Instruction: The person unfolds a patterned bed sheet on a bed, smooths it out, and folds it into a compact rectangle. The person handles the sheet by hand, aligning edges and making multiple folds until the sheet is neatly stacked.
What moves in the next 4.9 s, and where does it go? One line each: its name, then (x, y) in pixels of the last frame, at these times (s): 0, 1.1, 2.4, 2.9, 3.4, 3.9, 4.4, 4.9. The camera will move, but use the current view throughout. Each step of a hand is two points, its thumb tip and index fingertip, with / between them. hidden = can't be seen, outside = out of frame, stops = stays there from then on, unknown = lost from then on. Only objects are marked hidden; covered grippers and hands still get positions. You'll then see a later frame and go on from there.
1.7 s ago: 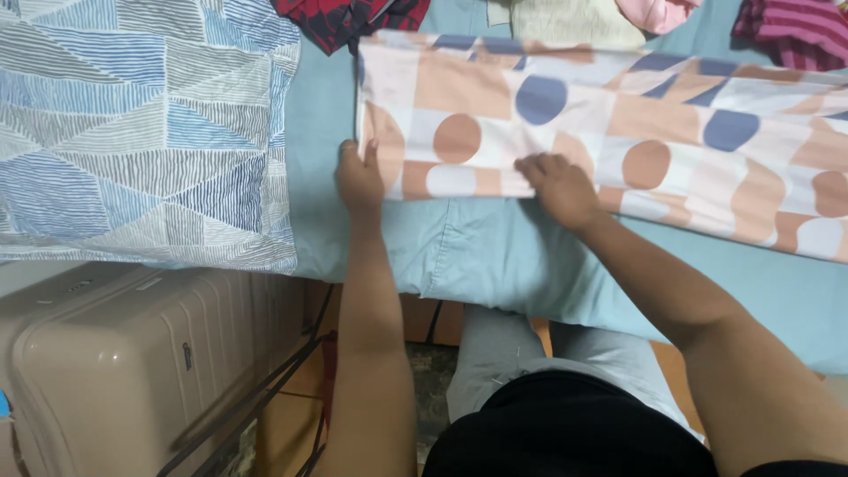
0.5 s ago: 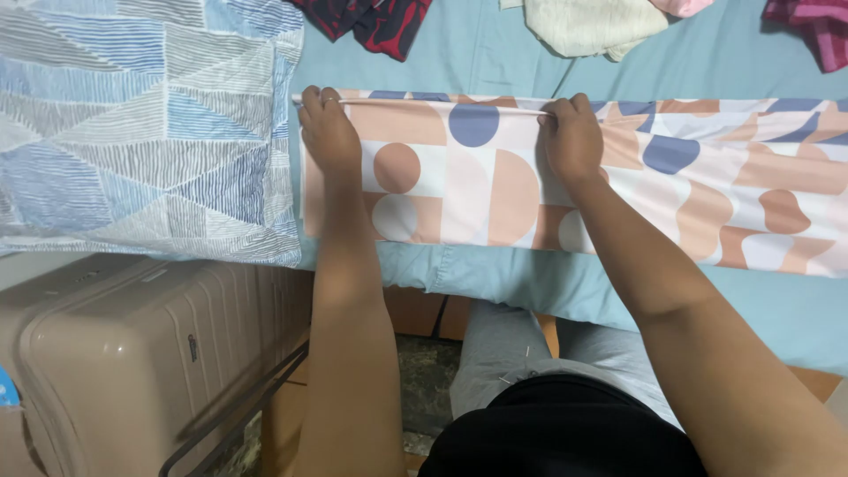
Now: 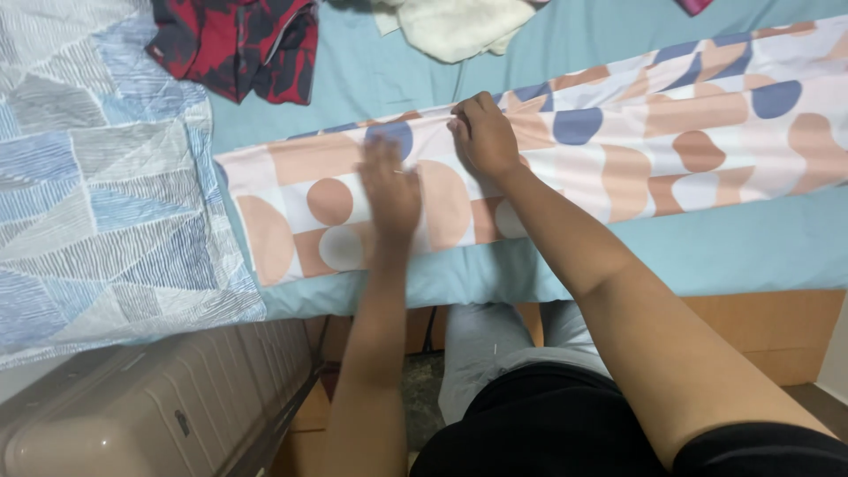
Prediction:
pink geometric patterned bed sheet: (583, 162) (662, 127) (726, 115) (680, 118) (808, 96) (810, 96) (809, 139) (846, 139)
left hand: (415, 171)/(395, 140) (539, 96)/(532, 80) (719, 43)/(715, 26) outside outside outside outside outside
right hand: (454, 122)/(456, 113) (709, 57)/(723, 39) outside outside outside outside outside outside

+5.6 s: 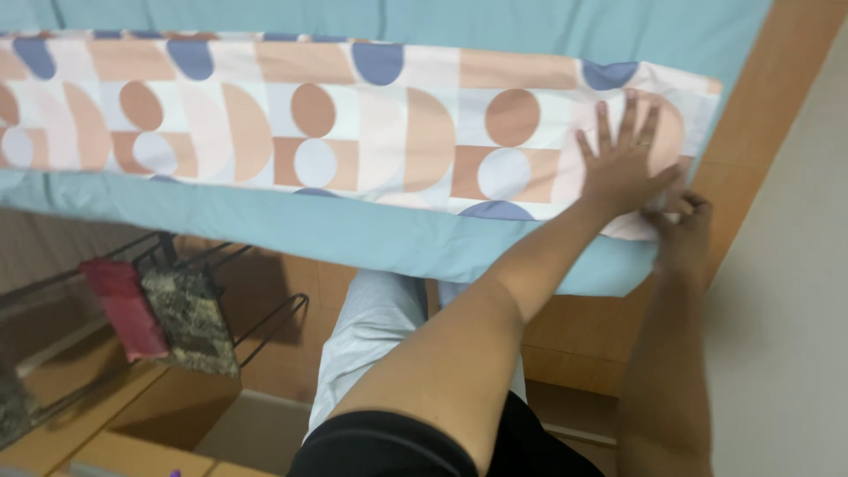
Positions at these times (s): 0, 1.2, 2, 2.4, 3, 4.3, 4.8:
pink geometric patterned bed sheet: (318, 119) (225, 121) (258, 125) (277, 117) (288, 106) (196, 130) (349, 145)
left hand: (683, 171)/(656, 105) (434, 95)/(421, 83) (483, 110)/(475, 49) (511, 88)/(493, 63) (509, 127)/(533, 75) (476, 230)/(463, 175) (500, 222)/(503, 186)
right hand: (647, 212)/(682, 190) (472, 234)/(461, 222) (502, 207)/(490, 186) (510, 214)/(503, 196) (467, 197)/(525, 184) (504, 195)/(538, 167) (512, 214)/(512, 201)

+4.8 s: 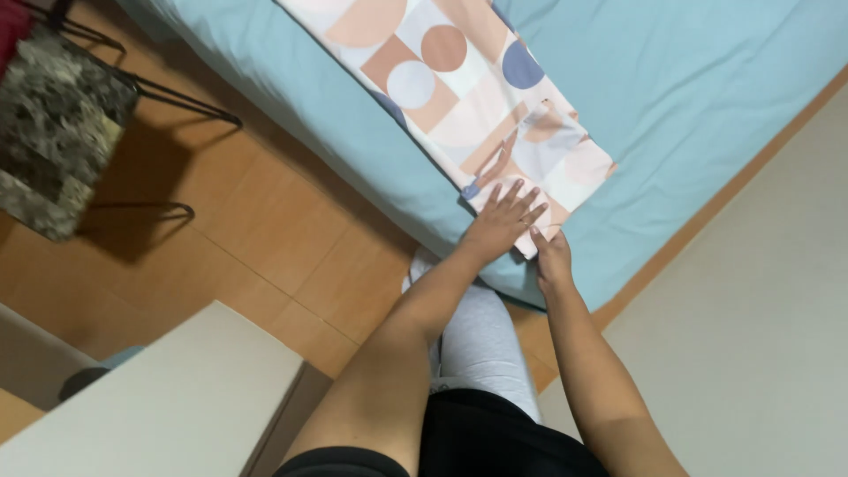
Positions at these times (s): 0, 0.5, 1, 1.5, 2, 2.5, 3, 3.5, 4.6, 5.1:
pink geometric patterned bed sheet: (444, 93) (475, 105) (490, 119) (496, 122) (503, 126) (491, 101) (481, 71) (490, 113) (499, 120) (496, 127)
left hand: (522, 228)/(544, 201) (529, 221)/(502, 183) (499, 220)/(483, 223) (507, 222)/(497, 225) (512, 238)/(500, 238) (517, 235)/(503, 233) (556, 239)/(517, 212) (545, 249)/(526, 234) (497, 209)/(486, 211) (514, 211)/(494, 208)
right hand: (533, 227)/(535, 218) (601, 196)/(607, 187) (585, 161)/(584, 138) (586, 157)/(585, 142) (624, 203)/(620, 198) (623, 163)/(634, 147) (646, 186)/(610, 157) (631, 172)/(610, 160) (586, 131)/(582, 106) (595, 129)/(593, 112)

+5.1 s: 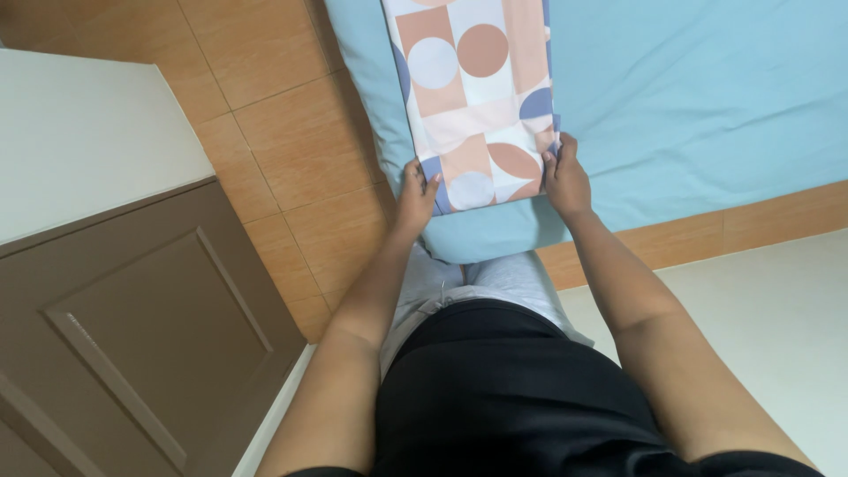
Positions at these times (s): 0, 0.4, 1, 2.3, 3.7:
pink geometric patterned bed sheet: (474, 86) (480, 97) (481, 103) (472, 85) (467, 97)
left hand: (437, 174)/(424, 159) (428, 168)/(415, 157) (434, 192)/(427, 195) (438, 185)/(456, 152) (410, 167)/(388, 146)
right hand: (549, 155)/(561, 139) (545, 154)/(572, 121) (443, 183)/(427, 144) (529, 191)/(517, 132) (538, 143)/(547, 100)

